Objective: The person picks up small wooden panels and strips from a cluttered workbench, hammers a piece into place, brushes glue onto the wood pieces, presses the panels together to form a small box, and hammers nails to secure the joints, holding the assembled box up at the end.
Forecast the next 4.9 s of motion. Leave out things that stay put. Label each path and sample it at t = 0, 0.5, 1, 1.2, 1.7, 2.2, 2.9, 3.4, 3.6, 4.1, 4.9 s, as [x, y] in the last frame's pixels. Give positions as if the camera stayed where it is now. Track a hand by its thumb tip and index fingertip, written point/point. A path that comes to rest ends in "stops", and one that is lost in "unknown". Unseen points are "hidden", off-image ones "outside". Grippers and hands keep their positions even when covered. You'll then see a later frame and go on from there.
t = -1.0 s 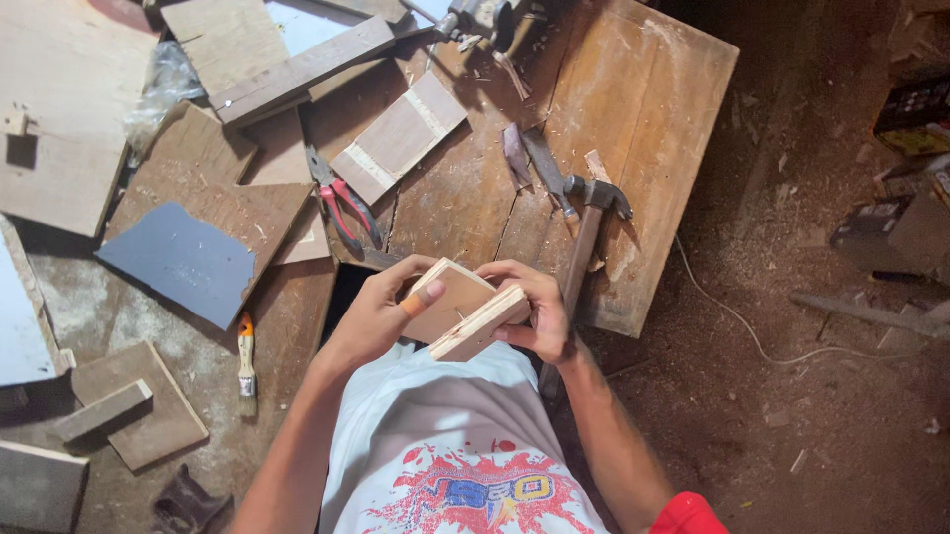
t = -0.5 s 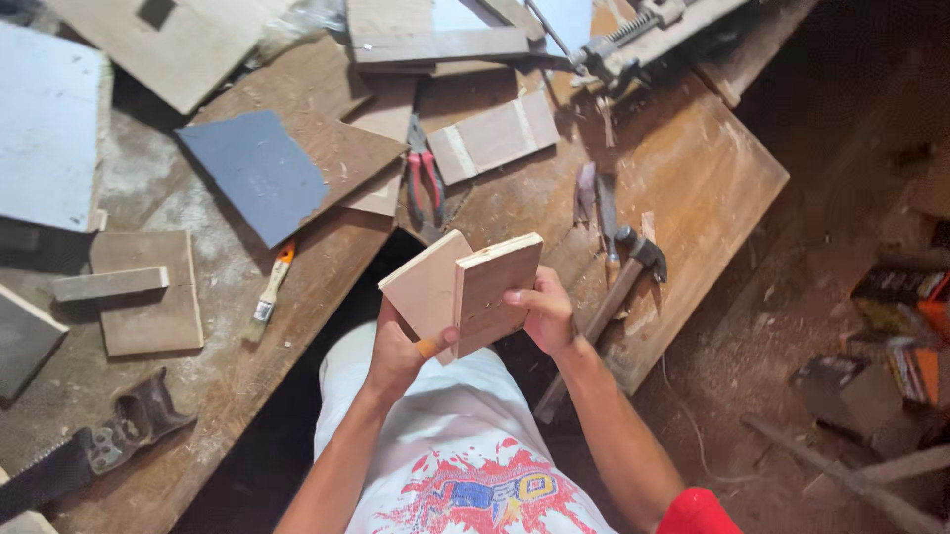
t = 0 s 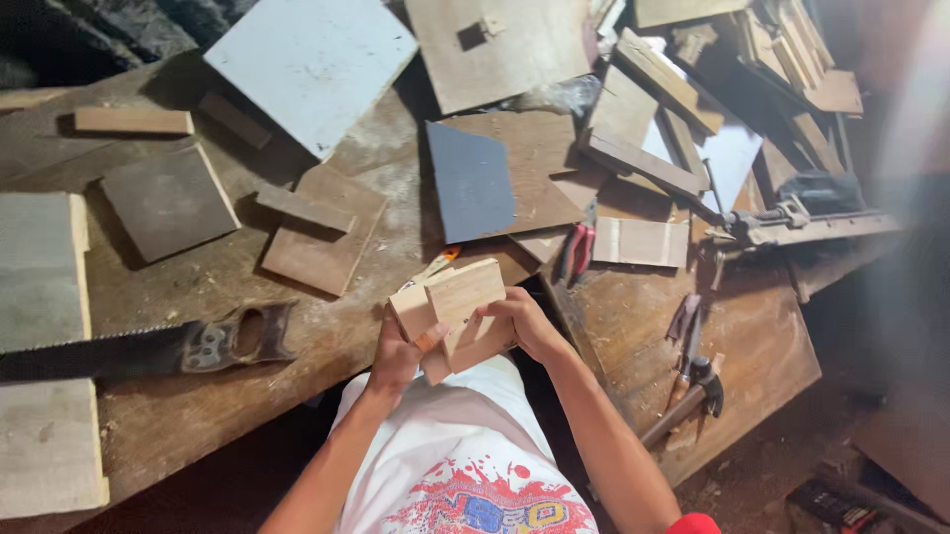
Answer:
square plywood block with nail: [472, 313] [404, 260] [432, 250] [438, 283] [468, 249] [464, 296] [471, 310] [454, 287] [441, 276] [440, 269] [464, 293]
pale square plywood panel: [416, 316] [406, 308] [398, 301] [396, 298] [411, 252] [401, 237] stops
left hand: [445, 328]/[427, 294] [399, 271]/[371, 263] [433, 284]/[389, 247] [424, 309]/[394, 299] [418, 269]/[396, 257] [436, 315]/[419, 284] [455, 307]/[454, 299] [424, 286]/[422, 286] [422, 265]/[416, 268] [430, 281]/[423, 286] [434, 309]/[440, 293]
right hand: [487, 309]/[473, 304] [410, 240]/[411, 238] [438, 235]/[440, 232] [449, 269]/[450, 269] [486, 244]/[477, 227] [489, 267]/[464, 274] [476, 275]/[455, 287] [476, 262]/[468, 267] [483, 262]/[473, 260] [627, 410]/[652, 418] [643, 429]/[638, 446]

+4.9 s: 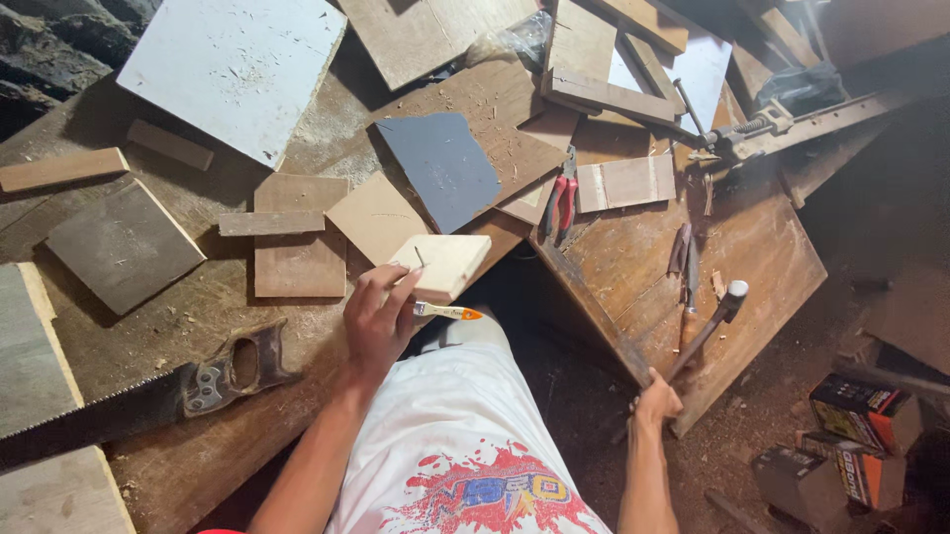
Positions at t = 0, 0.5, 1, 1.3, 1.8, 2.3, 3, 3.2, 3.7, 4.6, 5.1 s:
square plywood block with nail: [439, 266] [399, 227] [409, 229] [402, 233] [318, 278] [348, 220] [316, 339] [296, 378] [282, 412] [288, 411] [289, 398]
claw hammer: [702, 335] [604, 261] [520, 249] [542, 241] [426, 277] [383, 252] [338, 272] [248, 352] outside outside outside
left hand: [413, 288]/[414, 271] [395, 272]/[393, 249] [404, 197]/[388, 173] [401, 191]/[370, 195] [252, 234]/[277, 267] [293, 165]/[305, 199] [320, 363]/[309, 357] [315, 381]/[303, 390] [274, 454]/[285, 431] [286, 447]/[314, 416] [293, 436]/[319, 410]
right hand: [654, 360]/[652, 378] [594, 320]/[581, 343] [551, 325]/[540, 342] [529, 309]/[538, 322] [488, 332]/[498, 351] [472, 294]/[487, 298] [454, 274]/[470, 274] [398, 287]/[415, 271] [324, 351]/[331, 326] [313, 341]/[302, 330] [324, 322]/[314, 307]

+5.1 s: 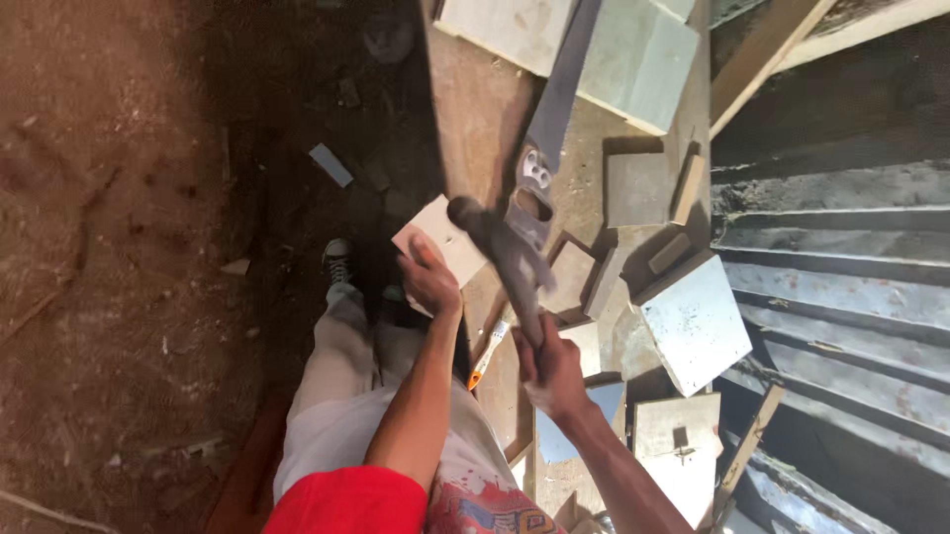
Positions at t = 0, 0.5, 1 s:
square plywood block with nail: [442, 243] [428, 264] [457, 321]
claw hammer: [508, 267] [508, 289] [571, 343]
left hand: [416, 232]/[408, 248] [392, 261]/[424, 237] [460, 302]/[475, 316]
right hand: [517, 337]/[531, 336] [519, 350]/[528, 344] [563, 373]/[564, 394]

